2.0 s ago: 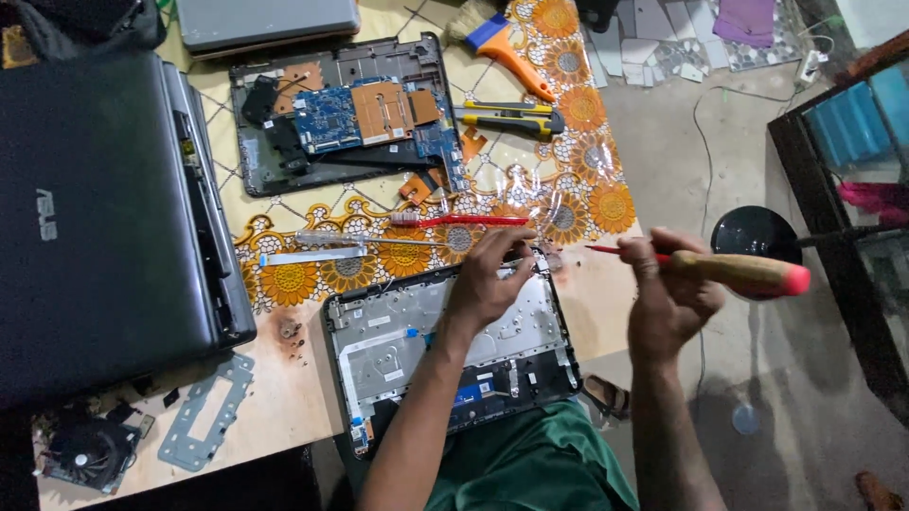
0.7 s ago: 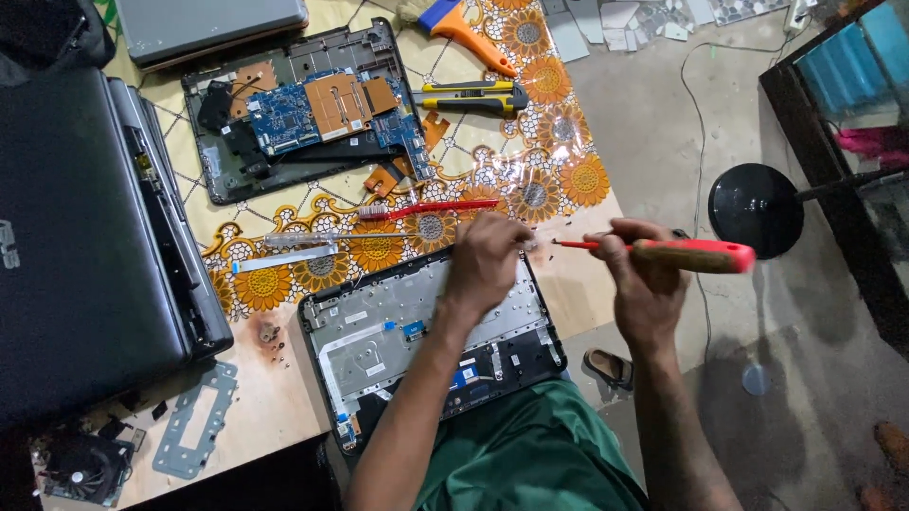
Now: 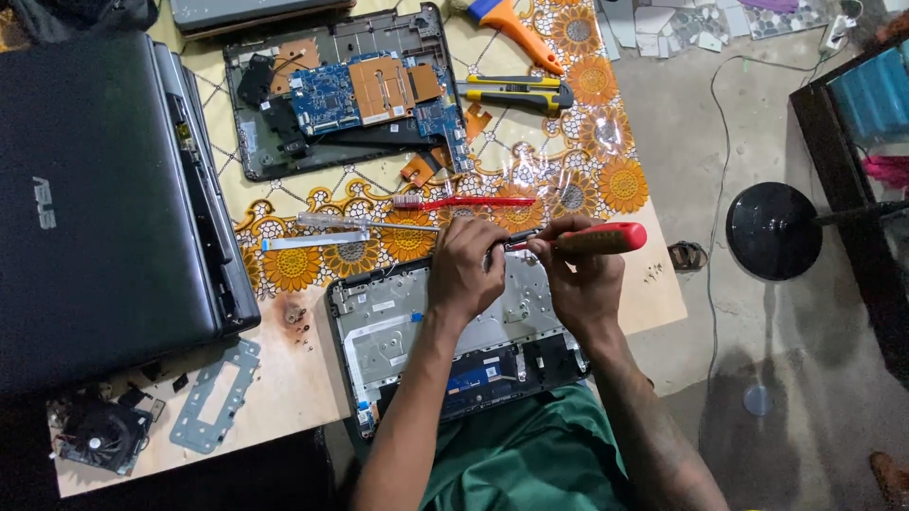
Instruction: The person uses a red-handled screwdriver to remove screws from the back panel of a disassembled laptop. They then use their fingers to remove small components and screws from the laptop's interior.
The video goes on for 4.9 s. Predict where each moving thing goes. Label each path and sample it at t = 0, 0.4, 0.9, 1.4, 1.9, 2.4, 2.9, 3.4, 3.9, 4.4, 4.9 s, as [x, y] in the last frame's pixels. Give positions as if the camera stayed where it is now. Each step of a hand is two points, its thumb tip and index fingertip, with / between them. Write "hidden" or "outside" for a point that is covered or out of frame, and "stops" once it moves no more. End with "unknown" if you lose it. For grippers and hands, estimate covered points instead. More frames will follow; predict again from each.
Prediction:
red-handled screwdriver: [585, 241] [585, 241] [576, 239] [552, 232] [552, 238] [551, 239] [551, 223] [547, 223] [532, 222] [541, 232] [551, 226]
left hand: [496, 250]/[508, 240] [496, 251]/[508, 242] [494, 251]/[508, 242] [495, 255]/[508, 249] [499, 257]/[514, 228] [514, 252]/[515, 247] [515, 268]/[513, 213] [513, 262]/[516, 220] [510, 260]/[512, 227] stops
right hand: [531, 241]/[549, 230] [526, 240]/[544, 227] [522, 238]/[538, 227] [513, 240]/[517, 255] [526, 252]/[512, 253] [506, 234]/[533, 202] [509, 243]/[513, 235] [509, 240]/[511, 228] [505, 240]/[508, 231] [494, 244]/[500, 232] [503, 237]/[514, 230]

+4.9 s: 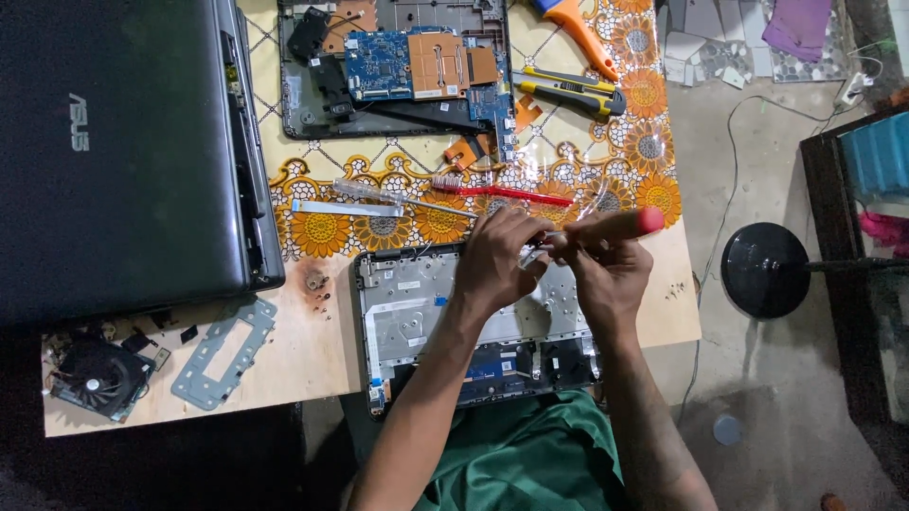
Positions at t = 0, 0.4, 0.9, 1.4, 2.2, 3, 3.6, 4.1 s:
left hand: [546, 260]/[553, 230] [541, 260]/[551, 232] [544, 257]/[552, 230] [544, 258]/[552, 230] [541, 253]/[538, 239] [539, 254]/[535, 245] stops
right hand: [552, 232]/[564, 227] [547, 246]/[559, 227] [567, 236]/[573, 207] [555, 239]/[568, 217] [557, 238]/[567, 219] [561, 236]/[576, 212] [561, 240]/[573, 223] [558, 239]/[563, 218]

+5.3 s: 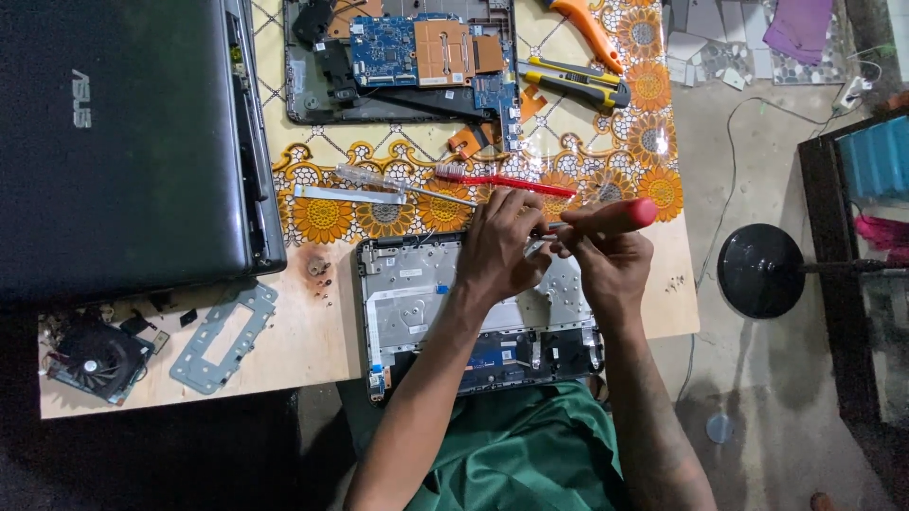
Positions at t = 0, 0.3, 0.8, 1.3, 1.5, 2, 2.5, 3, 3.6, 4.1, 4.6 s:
red-handled screwdriver: [604, 219] [607, 208] [605, 221] [598, 213] [607, 202] [584, 218] [582, 226] [598, 227] [601, 227] [612, 216] [621, 223]
right hand: [559, 229]/[564, 214] [565, 227]/[575, 196] [567, 223]/[569, 216] [577, 227]/[572, 228] [574, 226]/[576, 219] [569, 235]/[565, 227] [570, 234]/[570, 230] [573, 234]/[580, 223] [568, 231]/[575, 225] [574, 230]/[579, 219] [586, 233]/[596, 210]

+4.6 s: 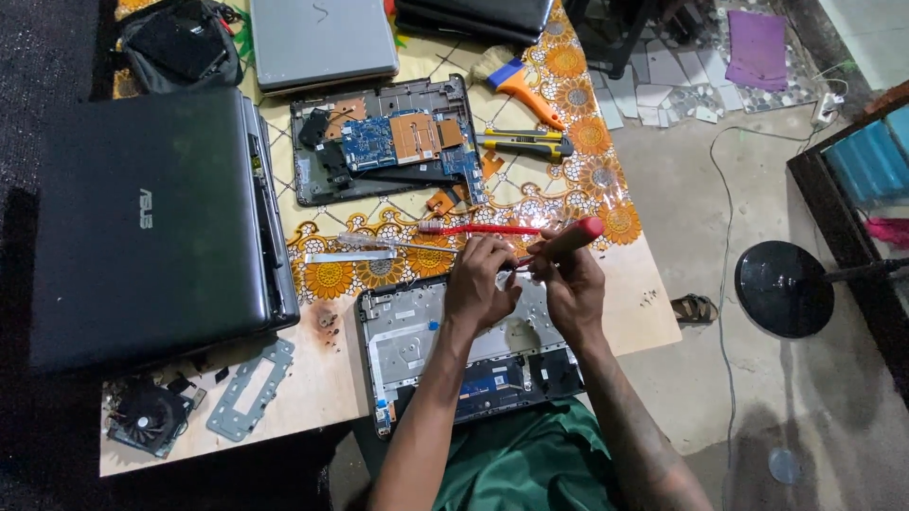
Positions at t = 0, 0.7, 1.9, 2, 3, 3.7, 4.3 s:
red-handled screwdriver: [562, 243] [552, 239] [554, 243] [557, 241] [585, 242] [567, 258] [551, 263]
right hand: [536, 256]/[539, 235] [527, 256]/[532, 243] [536, 256]/[529, 249] [541, 255]/[533, 245] [550, 250]/[557, 246] [561, 279]/[563, 269] [556, 277]/[555, 264]

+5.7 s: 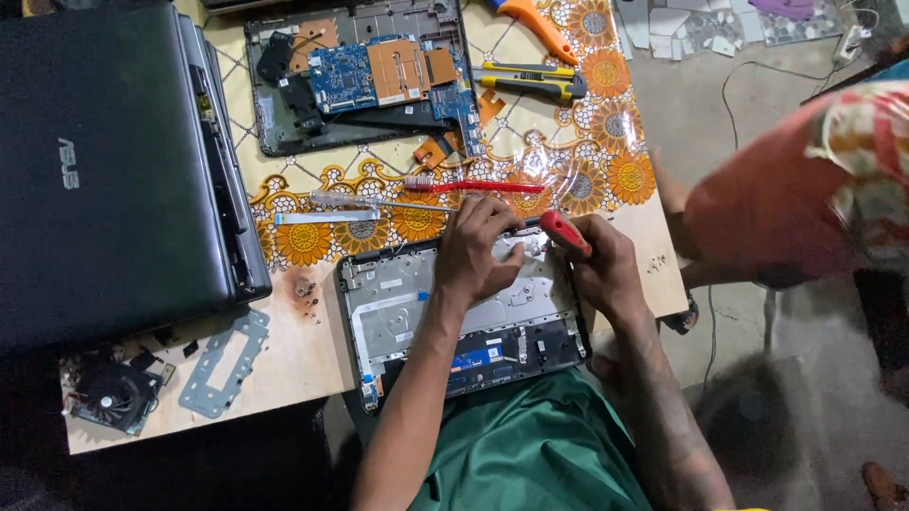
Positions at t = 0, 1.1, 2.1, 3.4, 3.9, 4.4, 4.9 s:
red-handled screwdriver: [570, 240] [595, 228] [578, 225] stops
small metal laptop component: hidden [537, 249] [519, 294] [518, 307] [514, 305] [506, 304] [496, 304]
left hand: [516, 245]/[520, 229] [525, 255]/[528, 246] [501, 291]/[510, 274] [501, 303]/[510, 290] [497, 303]/[506, 287] [493, 304]/[501, 288] [480, 301]/[491, 285]
right hand: [562, 248]/[559, 236] [587, 248]/[598, 230] [577, 245]/[592, 218] [576, 254]/[584, 226] [581, 247]/[590, 227] [588, 240]/[595, 223] [588, 238]/[598, 221]

